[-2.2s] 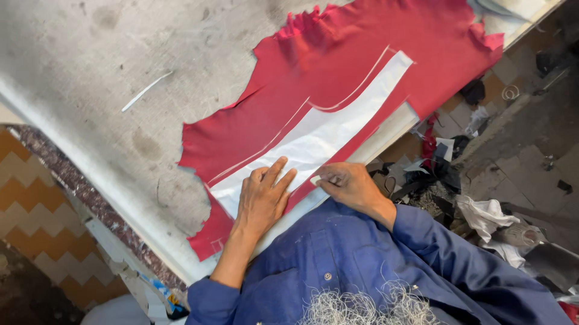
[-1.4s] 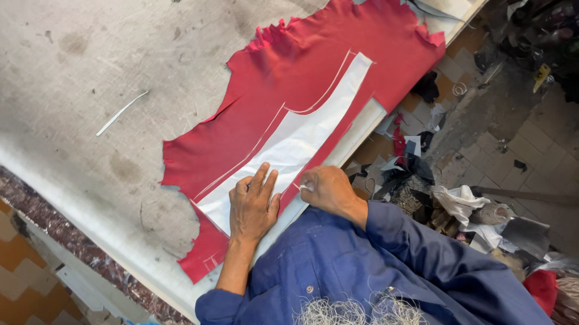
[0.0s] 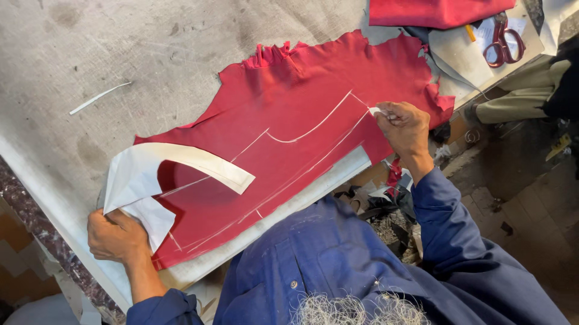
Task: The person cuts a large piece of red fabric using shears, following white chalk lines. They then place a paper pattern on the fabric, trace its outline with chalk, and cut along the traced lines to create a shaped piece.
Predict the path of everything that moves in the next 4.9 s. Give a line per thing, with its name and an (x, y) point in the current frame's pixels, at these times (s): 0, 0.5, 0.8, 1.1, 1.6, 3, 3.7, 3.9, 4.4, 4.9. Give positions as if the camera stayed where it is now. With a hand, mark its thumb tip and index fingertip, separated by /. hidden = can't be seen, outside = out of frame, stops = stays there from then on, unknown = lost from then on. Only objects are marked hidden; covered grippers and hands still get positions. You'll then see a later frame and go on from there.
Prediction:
white paper pattern: (154, 176) (157, 176) (160, 173) (168, 175) (162, 173) (170, 49) stops
white tailor's chalk: (375, 111) (380, 127) (376, 119) (381, 122) (345, 180) (393, 46) stops
red-handled shears: (502, 38) (502, 38) (502, 38) (502, 38) (502, 38) hidden (360, 232) (337, 235) (297, 238) (281, 236)
left hand: (110, 211)/(112, 214) (112, 216)/(115, 217) (113, 215)/(117, 214) (115, 216)/(119, 215) (98, 190)/(107, 189) (183, 254)/(174, 251) (211, 232)/(202, 228) (239, 230)/(236, 228) (258, 221)/(255, 220) (257, 223)/(256, 223)
right hand: (378, 115)/(380, 105) (383, 125)/(385, 120) (378, 114)/(381, 115) (382, 116)/(384, 117) (345, 183)/(346, 177) unknown

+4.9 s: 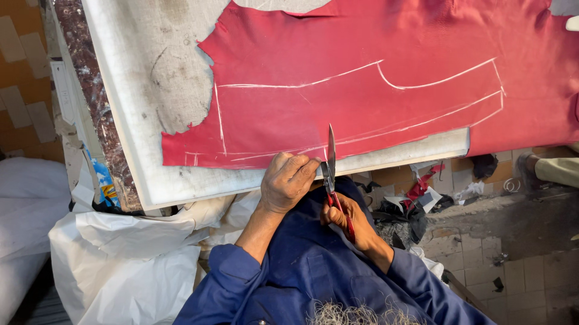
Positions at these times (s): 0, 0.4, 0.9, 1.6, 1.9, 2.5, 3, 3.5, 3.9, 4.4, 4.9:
red-handled shears: (332, 188) (330, 184) (326, 185) (338, 181) (358, 165) (355, 142) (326, 149) (305, 152) (297, 154) (300, 168) (262, 192)
small red fabric scrap: hidden hidden hidden hidden hidden hidden hidden hidden hidden (208, 186) (172, 150)
left hand: (314, 163)/(317, 162) (310, 164)/(314, 162) (309, 163)/(309, 162) (310, 163)/(310, 159) (310, 164)/(309, 162) (311, 160)/(309, 158) (312, 161)/(310, 158) (316, 162)/(313, 157) (316, 166)/(314, 161) (202, 189)/(195, 186) (228, 171)/(222, 155)
right hand: (331, 212)/(326, 214) (325, 213)/(325, 211) (320, 210)/(324, 213) (342, 206)/(353, 214) (379, 184)/(389, 185) (388, 148)/(402, 142) (358, 151)/(378, 142) (335, 153)/(360, 145) (325, 158)/(348, 152) (325, 183)/(347, 172) (274, 219)/(280, 229)

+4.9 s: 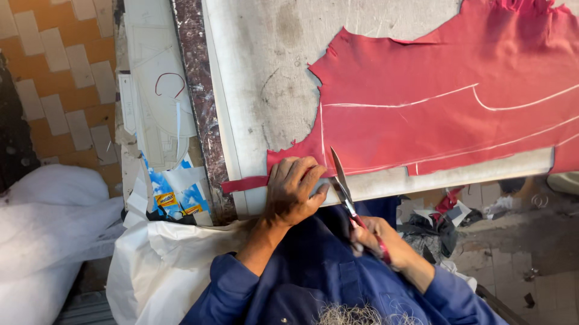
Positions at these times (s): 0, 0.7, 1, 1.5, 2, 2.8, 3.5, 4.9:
large red fabric piece: (457, 95) (457, 95) (457, 95) (457, 95) (515, 105) (497, 97) (490, 99) (456, 104)
red-handled shears: (349, 205) (329, 191) (321, 169) (379, 212) (462, 207) (476, 175) (474, 171) (552, 179)
small red fabric scrap: (276, 164) (281, 161) (292, 157) (317, 156) (344, 141) stops
left hand: (322, 185)/(322, 170) (316, 180)/(318, 175) (313, 185)/(310, 179) (304, 159)/(309, 146) (357, 157)/(365, 151) (366, 174)/(382, 158) (371, 158)/(383, 156) (383, 148)/(369, 151)
right hand: (359, 231)/(357, 242) (320, 211)/(327, 232) (313, 183)/(312, 204) (372, 237)/(376, 246) (468, 220)/(438, 230) (475, 173)/(441, 181) (479, 161)/(447, 173) (564, 188)/(526, 197)

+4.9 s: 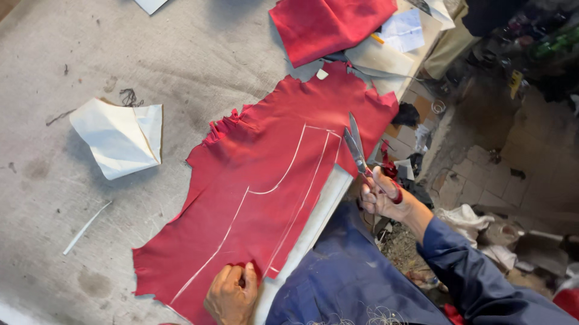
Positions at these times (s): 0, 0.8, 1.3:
red-handled shears: (366, 170) (384, 136) (384, 138)
left hand: (250, 265)/(244, 277) (239, 262)/(246, 278) (239, 262)/(247, 278)
right hand: (377, 170)/(368, 193) (397, 146)/(402, 149) (399, 147)/(407, 147)

